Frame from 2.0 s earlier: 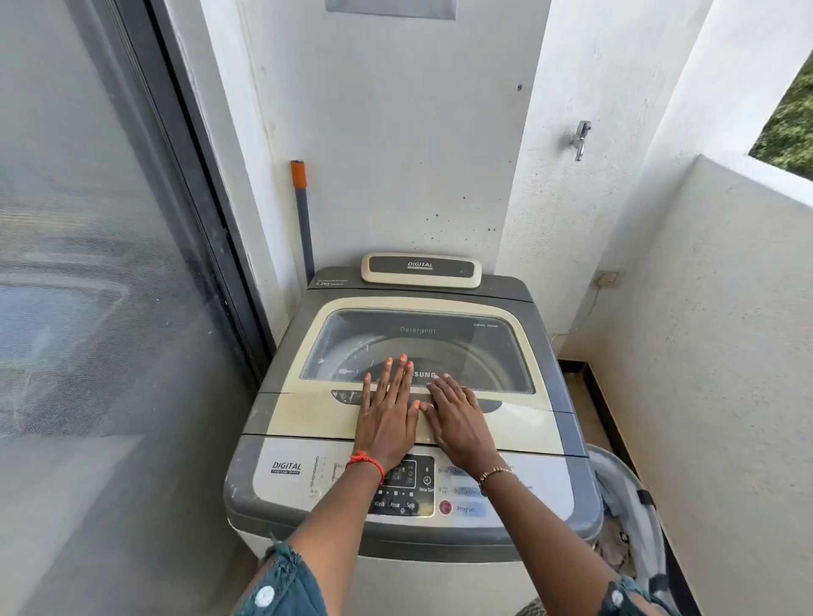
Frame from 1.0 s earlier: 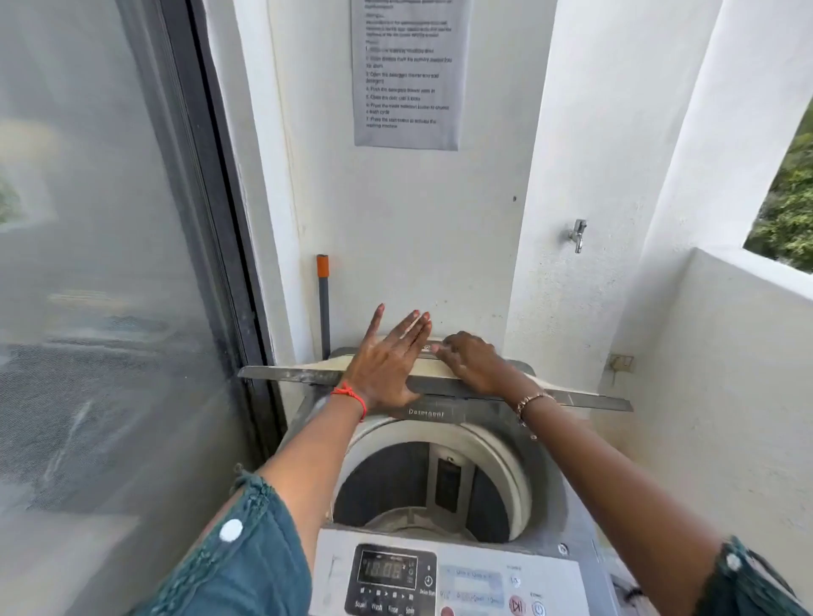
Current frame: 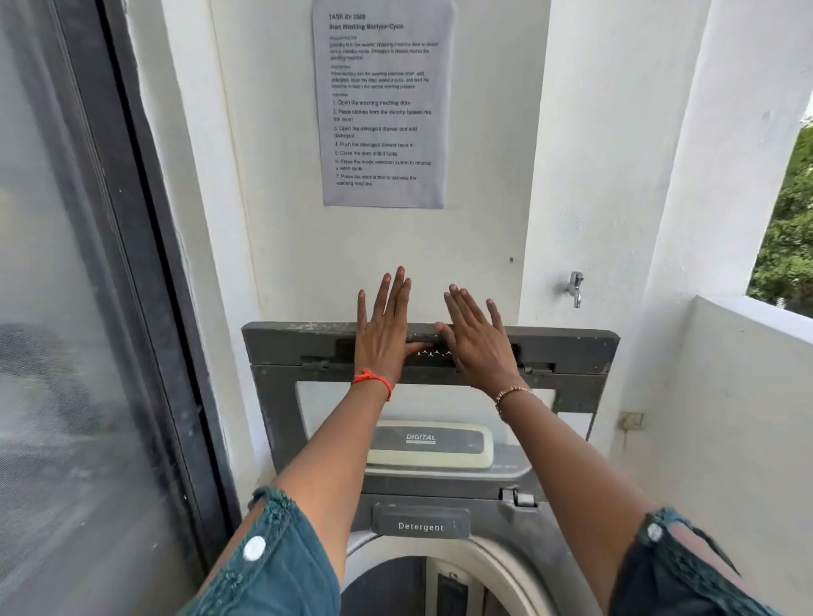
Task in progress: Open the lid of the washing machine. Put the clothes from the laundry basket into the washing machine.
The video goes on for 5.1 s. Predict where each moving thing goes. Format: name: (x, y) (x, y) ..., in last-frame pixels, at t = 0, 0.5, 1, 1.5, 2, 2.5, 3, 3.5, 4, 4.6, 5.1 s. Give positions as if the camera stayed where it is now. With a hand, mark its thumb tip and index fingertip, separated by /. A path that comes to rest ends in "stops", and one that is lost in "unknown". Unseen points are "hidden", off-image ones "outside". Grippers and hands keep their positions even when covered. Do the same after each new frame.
washing machine lid with window: (429, 404) (427, 408) (422, 402) (404, 387) stops
left hand: (427, 339)/(406, 276) (437, 339)/(416, 293) (439, 358)/(410, 290) (563, 468)/(540, 382) outside outside outside outside outside outside outside
right hand: (443, 325)/(450, 291) (441, 328)/(447, 296) (451, 353)/(460, 312) (582, 452)/(589, 396) outside outside outside outside outside outside outside

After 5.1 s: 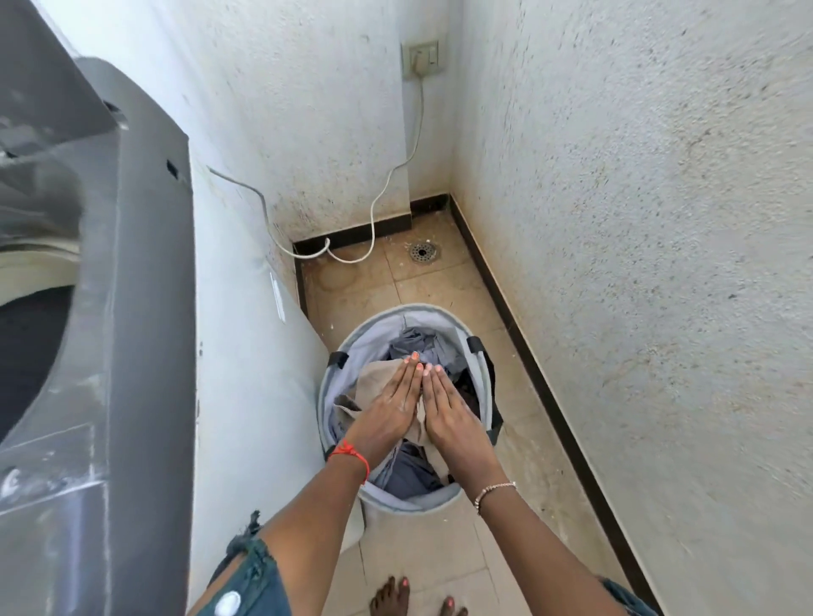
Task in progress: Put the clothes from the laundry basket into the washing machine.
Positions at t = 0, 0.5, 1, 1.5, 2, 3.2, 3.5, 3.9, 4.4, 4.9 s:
beige garment: (404, 409) (314, 327) hidden hidden outside (66, 422) stops
gray-blue shirt: (422, 349) (422, 349) (422, 349) (422, 349) (422, 349) (422, 349) (422, 349) (405, 405) (404, 411) (401, 396)
left hand: (403, 402)/(418, 375) (224, 154)/(274, 84) unknown
right hand: (443, 421)/(430, 378) (360, 210)/(333, 110) unknown

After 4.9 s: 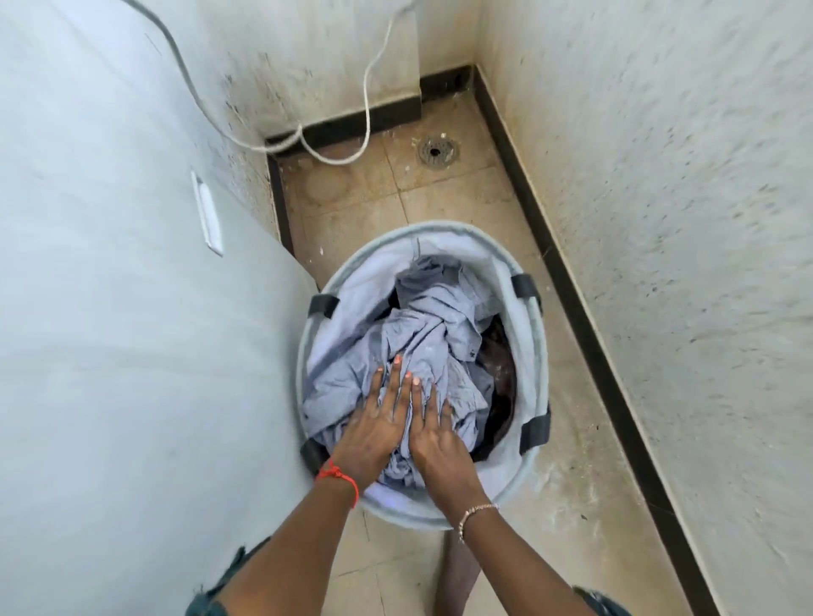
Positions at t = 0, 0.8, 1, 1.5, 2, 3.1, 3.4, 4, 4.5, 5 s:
gray-blue shirt: (406, 362) hidden hidden hidden outside outside outside stops

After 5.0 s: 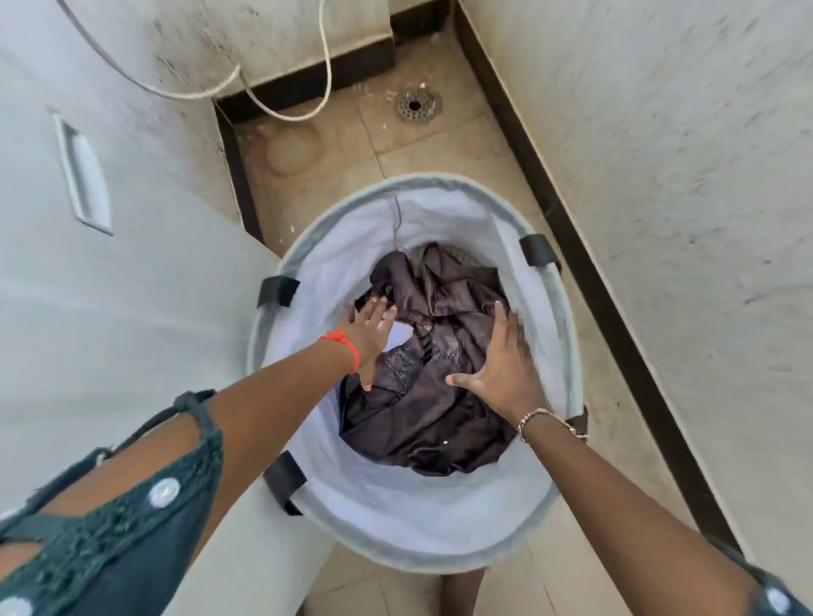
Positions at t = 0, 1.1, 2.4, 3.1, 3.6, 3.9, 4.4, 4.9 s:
dark brown satin garment: (426, 366) (428, 367) (393, 340) hidden hidden hidden hidden hidden
left hand: (365, 387)/(390, 301) (408, 329)/(467, 300) (350, 300)/(372, 277) unknown
right hand: (445, 377)/(502, 301) (473, 375)/(465, 313) (466, 395)/(439, 301) unknown

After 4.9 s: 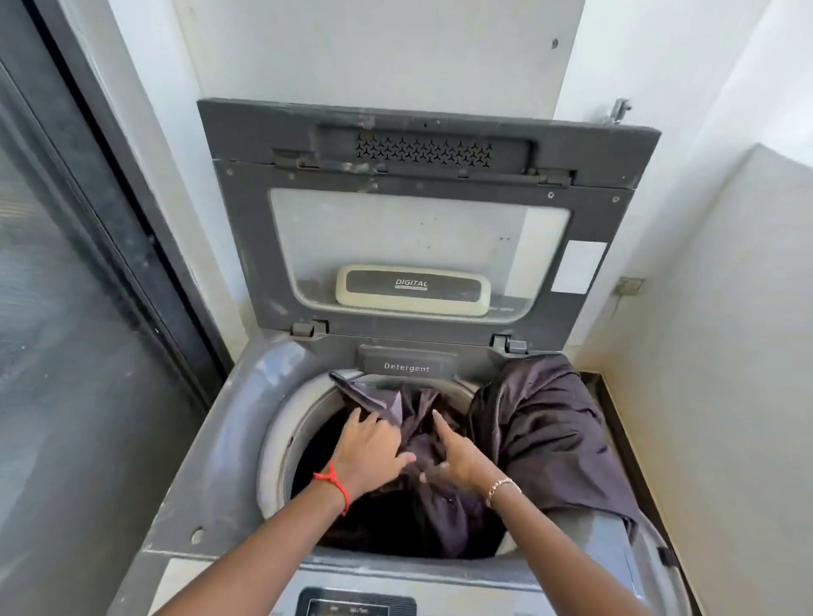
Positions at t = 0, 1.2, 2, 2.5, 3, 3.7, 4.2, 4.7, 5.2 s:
dark brown satin garment: (464, 464) (494, 449) (407, 423) (480, 482) (519, 476) (467, 432) (433, 456) (409, 478) (409, 478)
left hand: (415, 446)/(400, 410) (526, 405)/(580, 372) (255, 364)/(249, 268) (450, 454)/(455, 351) (526, 429)/(571, 381) (349, 388)/(393, 312) (315, 422)/(328, 351) (442, 450)/(449, 375) (707, 469)/(728, 393)
right hand: (423, 479)/(437, 406) (574, 436)/(569, 382) (314, 364)/(263, 287) (466, 416)/(515, 342) (563, 435)/(588, 383) (409, 393)/(398, 324) (346, 419)/(335, 392) (466, 442)/(479, 408) (771, 504)/(792, 482)

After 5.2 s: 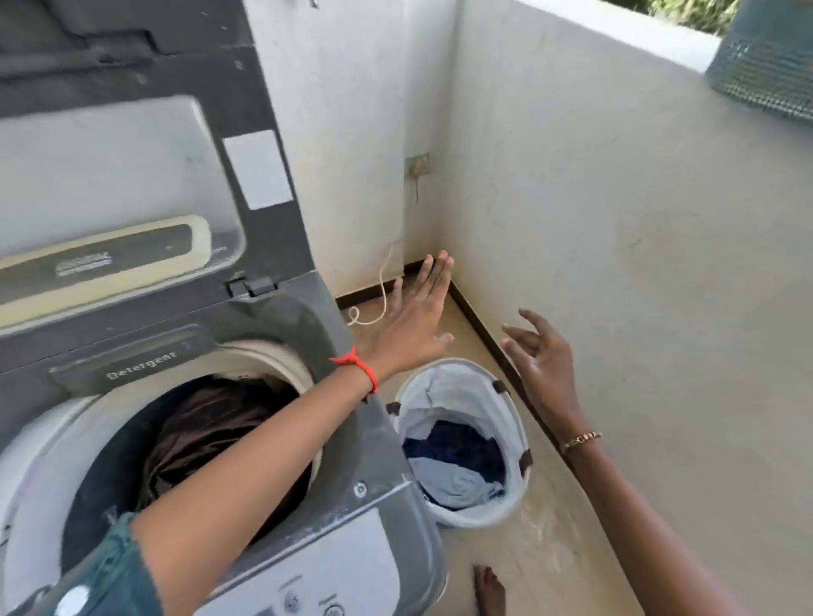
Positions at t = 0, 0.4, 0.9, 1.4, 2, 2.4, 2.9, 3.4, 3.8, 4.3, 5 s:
light blue and navy garment: (447, 478) (447, 478) (447, 478) (442, 482) (451, 474) (463, 439) (472, 418) (277, 416) outside outside (168, 549)
left hand: (450, 331)/(446, 254) (473, 398)/(479, 346) (446, 491)/(447, 444) (434, 498)/(437, 458) (436, 477)/(442, 458) (440, 451)/(447, 420) (450, 345)/(453, 282) (83, 179)/outside unknown
right hand: (500, 337)/(515, 309) (492, 411)/(507, 372) (457, 492)/(456, 448) (457, 495)/(448, 460) (465, 478)/(453, 466) (478, 443)/(463, 436) (476, 355)/(453, 316) (130, 184)/outside unknown

